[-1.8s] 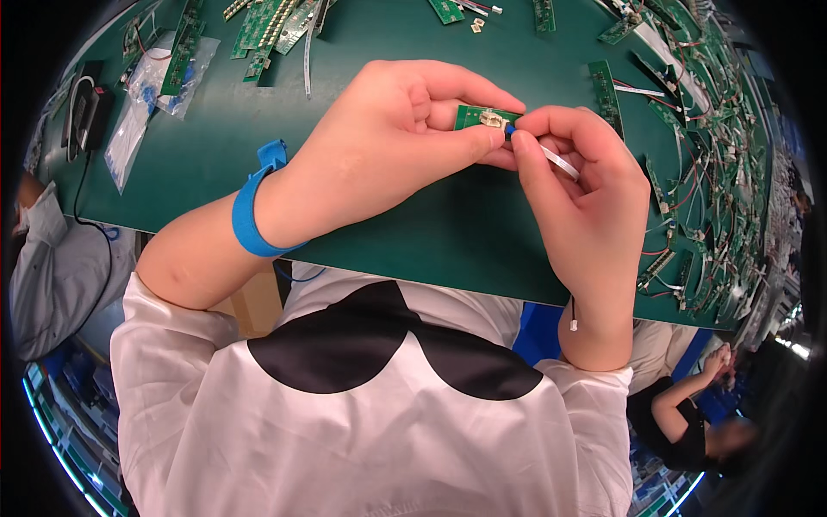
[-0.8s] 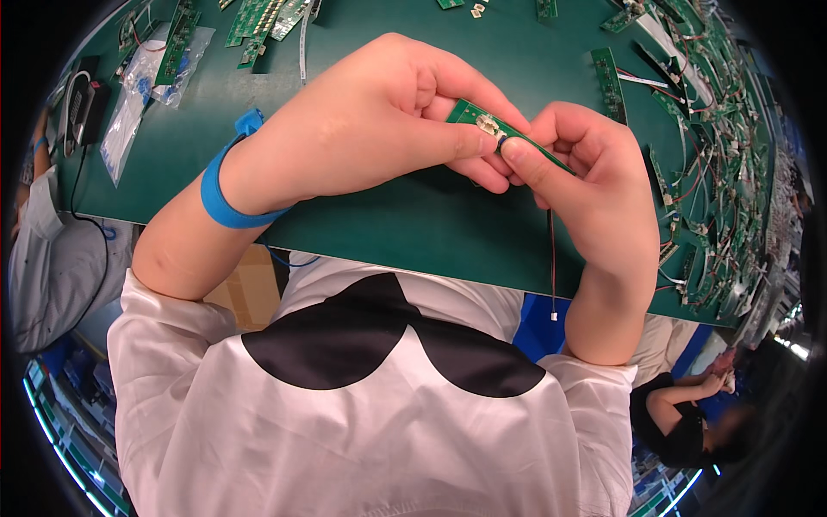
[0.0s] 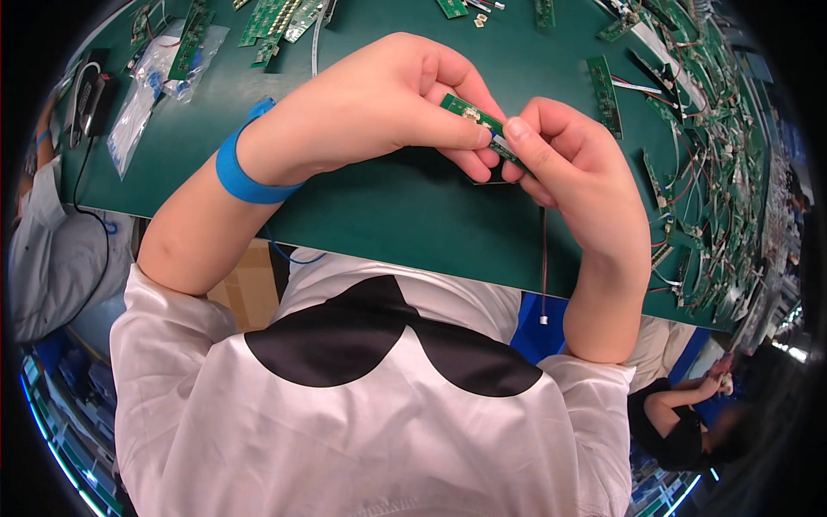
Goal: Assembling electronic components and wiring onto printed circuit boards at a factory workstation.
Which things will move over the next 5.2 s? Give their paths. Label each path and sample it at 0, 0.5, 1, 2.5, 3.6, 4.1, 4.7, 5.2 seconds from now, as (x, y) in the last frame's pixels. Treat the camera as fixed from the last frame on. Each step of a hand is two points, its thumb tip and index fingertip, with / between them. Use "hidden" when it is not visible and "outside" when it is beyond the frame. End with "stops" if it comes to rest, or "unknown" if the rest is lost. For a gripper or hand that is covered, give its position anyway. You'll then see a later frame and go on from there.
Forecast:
long green circuit board with connectors: (495, 133) (521, 118) (501, 54) (519, 115) (516, 132) (494, 140) (730, 149) hidden
green circuit board with ribbon cable and red wire: (495, 181) (503, 182) (518, 164) (536, 152) hidden hidden (643, 167) (614, 154)
left hand: (488, 136)/(493, 130) (504, 128)/(528, 104) (489, 53)/(513, 38) (496, 157)/(550, 95) (485, 167)/(540, 106) (486, 174)/(527, 116) (504, 127)/(538, 95) (507, 177)/(535, 142)
right hand: (504, 127)/(509, 154) (540, 127)/(533, 140) (626, 161)/(606, 98) (530, 136)/(549, 122) (537, 152)/(541, 138) (513, 155)/(521, 147) (750, 158)/(732, 157) (673, 109)/(657, 118)

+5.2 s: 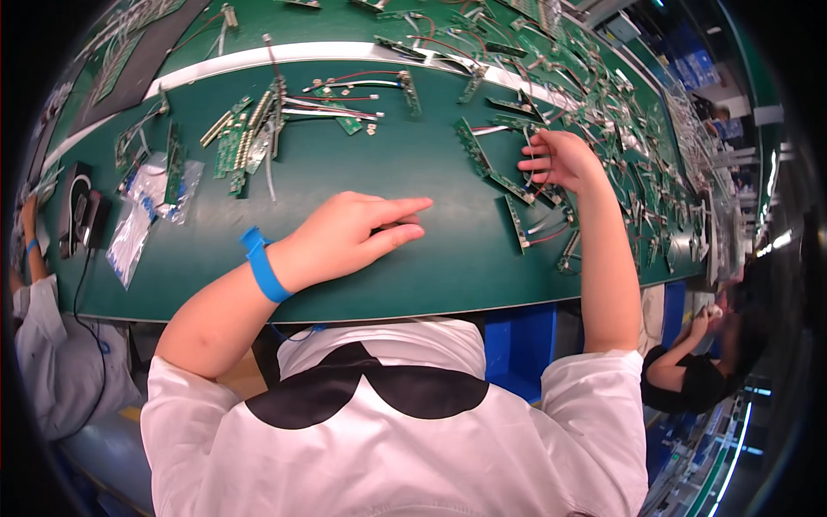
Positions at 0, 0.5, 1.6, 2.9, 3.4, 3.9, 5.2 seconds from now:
green circuit board with ribbon cable and red wire: (410, 93) hidden (405, 59) (440, 207) (436, 287) (475, 210) (426, 248)
long green circuit board with connectors: (344, 118) (344, 118) (344, 118) (344, 118) (344, 118) (362, 123) (410, 194)
left hand: (416, 232)/(429, 204) (428, 288)/(382, 277) (191, 76)/(198, 73) (399, 214)/(411, 186) (441, 249)/(442, 249) (349, 111)/(363, 99) (385, 201)/(380, 187)
right hand: (542, 129)/(533, 143) (334, 130)/(343, 114) (417, 80)/(422, 69) (436, 216)/(417, 199) (437, 235)/(431, 216) (487, 172)/(476, 172) (418, 174)/(401, 218)

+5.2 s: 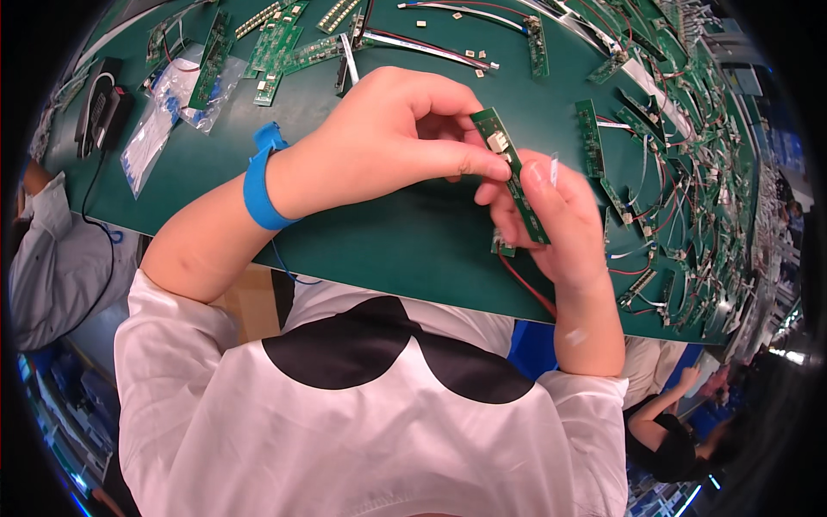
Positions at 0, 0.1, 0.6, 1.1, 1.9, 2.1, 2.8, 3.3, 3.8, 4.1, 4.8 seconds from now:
green circuit board with ribbon cable and red wire: (501, 240) (502, 237) (512, 270) (521, 260) (523, 268) (562, 217) (535, 189) (528, 232) (520, 202) (533, 203) (533, 203)
long green circuit board with connectors: (512, 176) (519, 177) (492, 239) (518, 181) (477, 218) (483, 152) (500, 124) (499, 169) (504, 143) (500, 121) (491, 80)
left hand: (475, 172)/(473, 151) (470, 180)/(473, 158) (461, 203)/(475, 181) (480, 99)/(502, 84) (446, 221)/(473, 210) (467, 173)/(479, 147) (470, 134)/(484, 100) (475, 172)/(494, 147) (431, 134)/(478, 103) (411, 55)/(459, 31) (399, 56)/(439, 36)
right hand: (531, 154)/(488, 201) (537, 156)/(498, 193) (491, 204)/(489, 247) (527, 167)/(507, 207) (501, 217)/(489, 251) (584, 143)/(552, 163) (539, 205)/(548, 202) (517, 182)/(526, 176) (558, 174)/(549, 157) (633, 155)/(615, 124) (627, 375)/(630, 353)

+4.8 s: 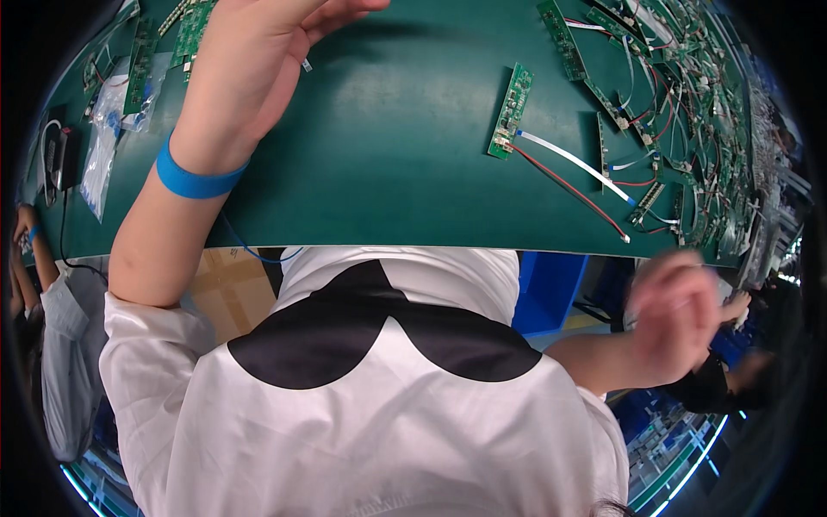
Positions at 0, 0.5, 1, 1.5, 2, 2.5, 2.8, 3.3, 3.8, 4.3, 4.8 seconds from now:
green circuit board with ribbon cable and red wire: (509, 111) (506, 103) (490, 169) (497, 192) (485, 153) (479, 139) (475, 139) (477, 147) (479, 159) (482, 165) (483, 170)
long green circuit board with connectors: outside outside outside outside outside (419, 5) (453, 38) (453, 52) (453, 59) (450, 67) (449, 70)
right hand: (657, 296)/(657, 269) (558, 98)/(549, 91) (527, 119)/(512, 30) (464, 110)/(473, 102) (462, 71)/(441, 52) (506, 62)/(481, 48) (484, 67)/(491, 52) (477, 68)/(483, 69) (470, 75)/(479, 78) (468, 86)/(479, 91) (467, 86)/(476, 89)

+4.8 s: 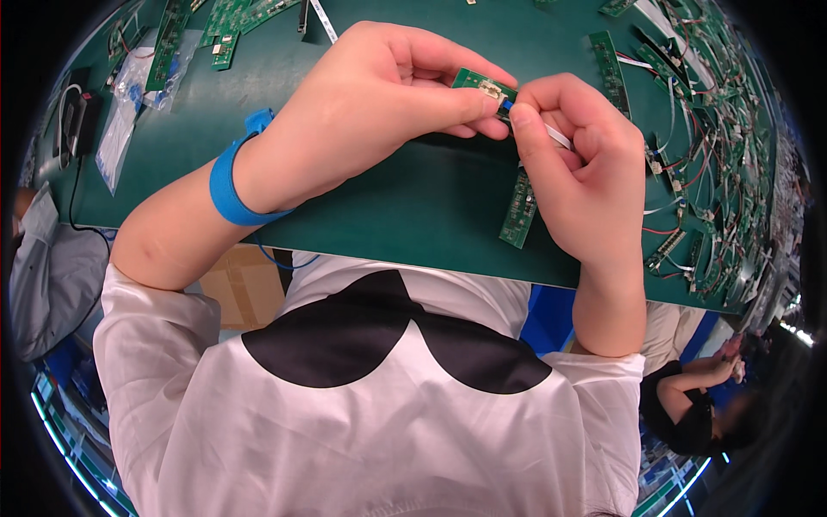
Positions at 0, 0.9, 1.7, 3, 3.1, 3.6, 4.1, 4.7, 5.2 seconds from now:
green circuit board with ribbon cable and red wire: (519, 208) (519, 208) (510, 204) (523, 141) (508, 174) (520, 185) (521, 183) (517, 176) (515, 172)
long green circuit board with connectors: (501, 96) (498, 91) (480, 75) (462, 43) (464, 51) (488, 117) (492, 126) (487, 130) (480, 127)
left hand: (487, 100)/(506, 86) (490, 101)/(504, 82) (465, 81)/(471, 64) (444, 55)/(475, 26) (450, 62)/(486, 27) (467, 148)/(520, 84) (463, 167)/(522, 106) (485, 178)/(520, 114) (475, 138)/(504, 92)
right hand: (517, 116)/(526, 120) (512, 110)/(522, 111) (517, 108)/(521, 102) (594, 92)/(580, 35) (604, 92)/(568, 47) (529, 130)/(543, 119) (517, 132)/(542, 111) (500, 155)/(521, 145) (526, 97)/(528, 96)

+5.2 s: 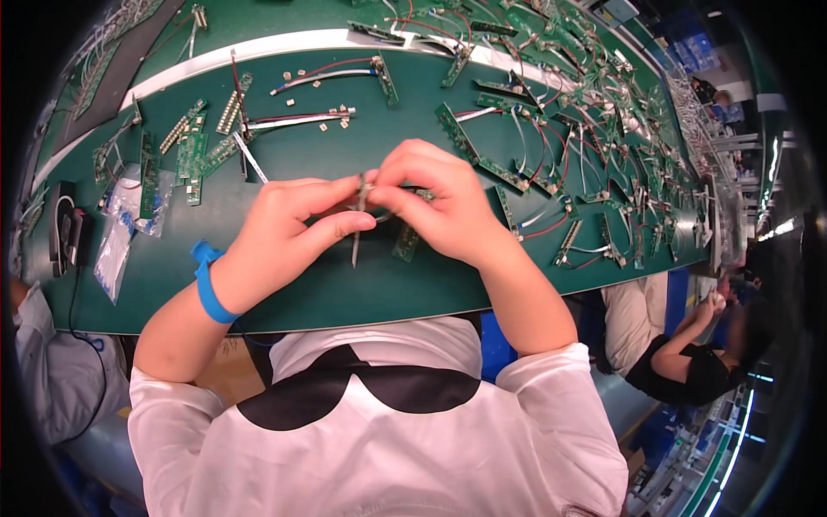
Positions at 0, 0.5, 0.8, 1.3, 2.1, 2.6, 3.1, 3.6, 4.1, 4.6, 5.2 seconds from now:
green circuit board with ribbon cable and red wire: (408, 238) (504, 145) (510, 141) hidden hidden hidden hidden hidden hidden hidden hidden
long green circuit board with connectors: (359, 217) (556, 88) hidden hidden hidden hidden hidden hidden hidden hidden hidden
green circuit board with ribbon cable and red wire: (385, 79) (385, 79) (385, 79) (366, 67) (431, 130) (431, 163) stops
long green circuit board with connectors: (234, 103) (234, 103) (234, 103) (234, 103) (238, 96) (344, 143) (383, 182) (344, 163) (391, 151) (384, 223) (365, 222)
left hand: (360, 225)/(371, 189) (357, 203)/(378, 180) (346, 177)/(341, 159) (360, 209)/(352, 197) (242, 101)/(227, 104) (296, 158)/(286, 148) (340, 215)/(325, 204) (337, 161)/(329, 207) (317, 121)/(290, 135) (336, 224)/(365, 209) (337, 246)/(351, 228)
right hand: (378, 189)/(379, 188) (584, 87)/(567, 93) (556, 92)/(563, 109) (344, 81)/(345, 69) (469, 42)/(452, 41) (401, 150)/(394, 123) (372, 181)/(357, 192) (357, 190)/(360, 177) (395, 150)/(375, 173) (388, 214)/(374, 247) (388, 182)/(377, 209)

